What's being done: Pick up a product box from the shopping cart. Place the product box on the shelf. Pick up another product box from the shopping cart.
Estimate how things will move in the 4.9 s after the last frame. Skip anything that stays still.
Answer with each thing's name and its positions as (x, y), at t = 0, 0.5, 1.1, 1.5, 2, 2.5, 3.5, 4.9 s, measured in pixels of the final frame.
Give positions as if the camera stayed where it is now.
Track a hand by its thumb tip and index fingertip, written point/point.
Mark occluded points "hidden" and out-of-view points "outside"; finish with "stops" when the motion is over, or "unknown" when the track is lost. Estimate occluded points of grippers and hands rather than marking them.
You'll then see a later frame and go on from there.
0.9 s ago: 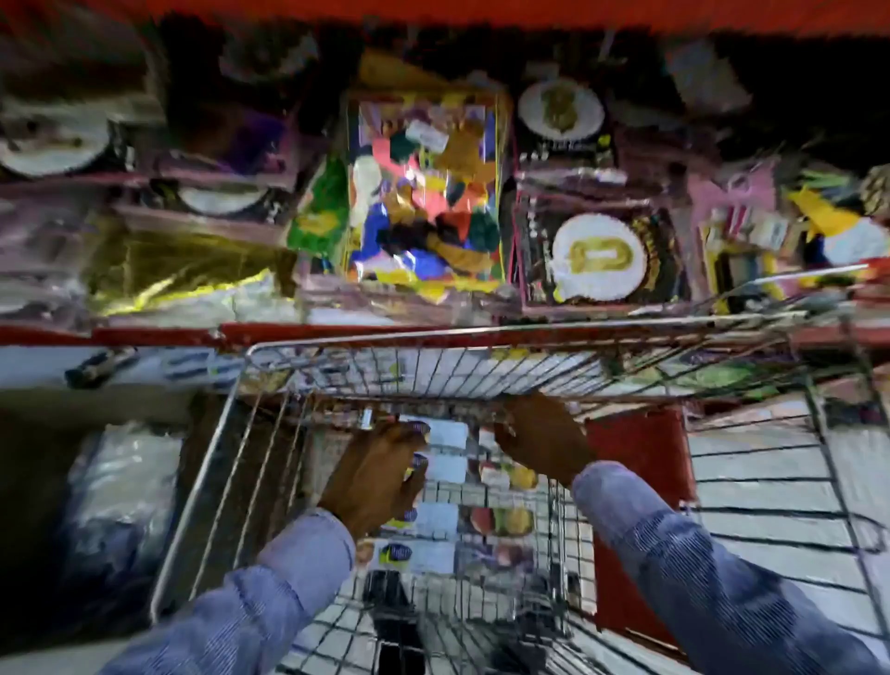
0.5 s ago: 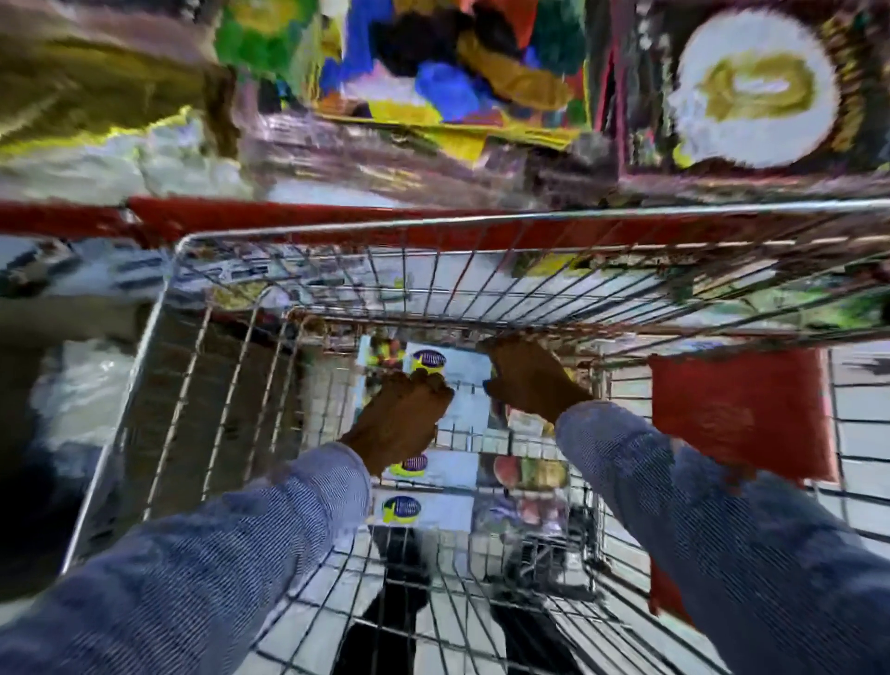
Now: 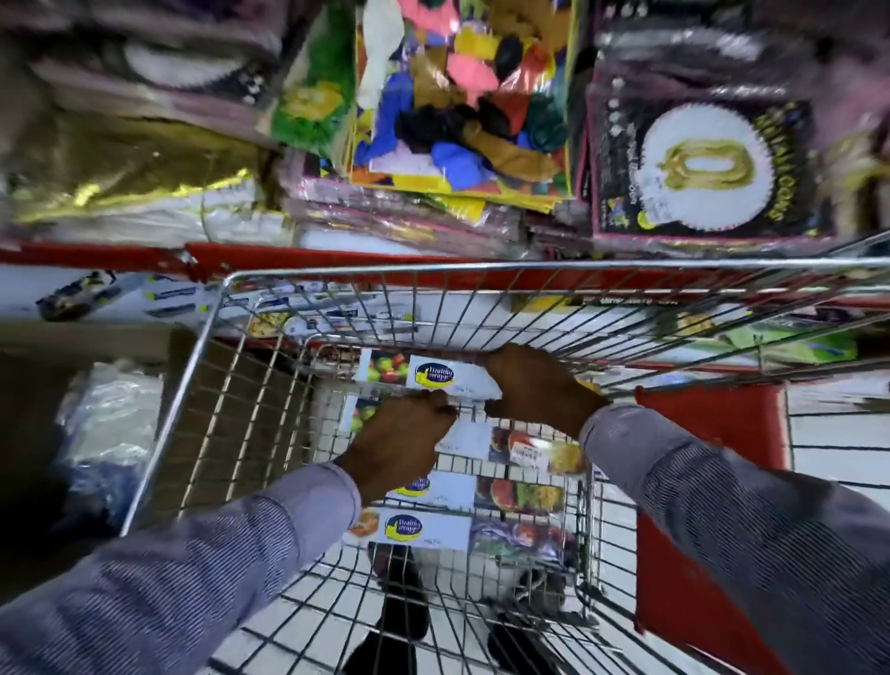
light blue cling film box: (476, 379) outside hidden hidden hidden hidden hidden hidden
light blue cling film box: (463, 437) (700, 239) hidden hidden hidden hidden hidden hidden
left hand: (411, 448)/(431, 424) (451, 347)/(531, 115) unknown
right hand: (485, 408)/(485, 374) (775, 62)/outside unknown

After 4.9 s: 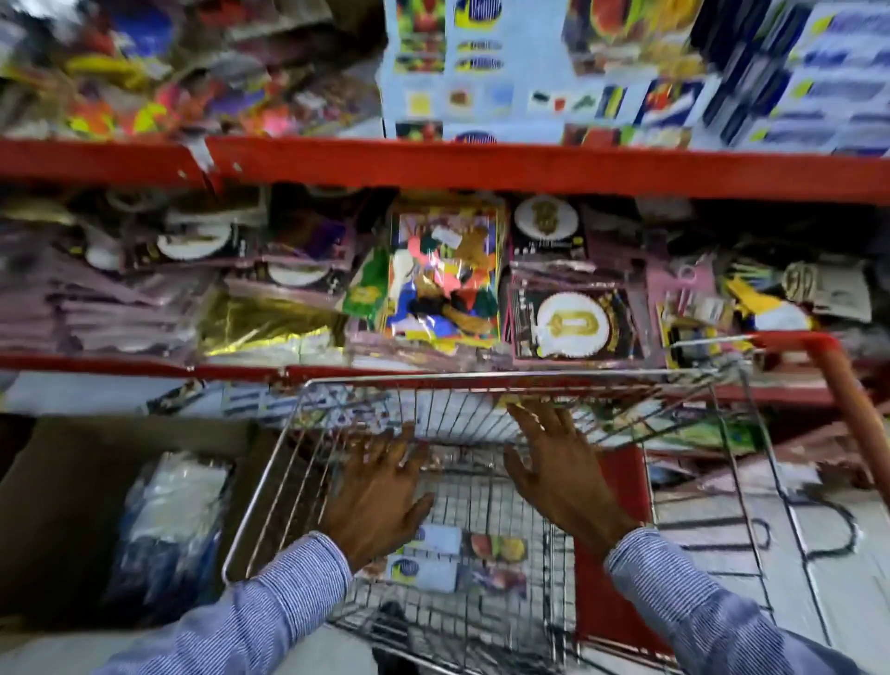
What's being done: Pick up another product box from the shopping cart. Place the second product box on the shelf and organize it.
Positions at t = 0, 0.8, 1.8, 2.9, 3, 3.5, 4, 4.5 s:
light blue cling film box: (448, 541) (439, 539) (469, 342) outside outside outside outside outside
light blue cling film box: (442, 573) (434, 570) (473, 445) (542, 90) (542, 89) (542, 18) (553, 16) (550, 21)
left hand: (433, 492)/(423, 449) (414, 562)/(413, 565) (445, 462)/(469, 420) (518, 119)/(547, 44) (522, 116)/(547, 47) (520, 37)/outside (514, 30)/outside (529, 12)/outside
right hand: (507, 450)/(511, 404) (453, 557)/(453, 535) (491, 368)/(488, 338) (564, 21)/outside (569, 21)/outside outside outside outside

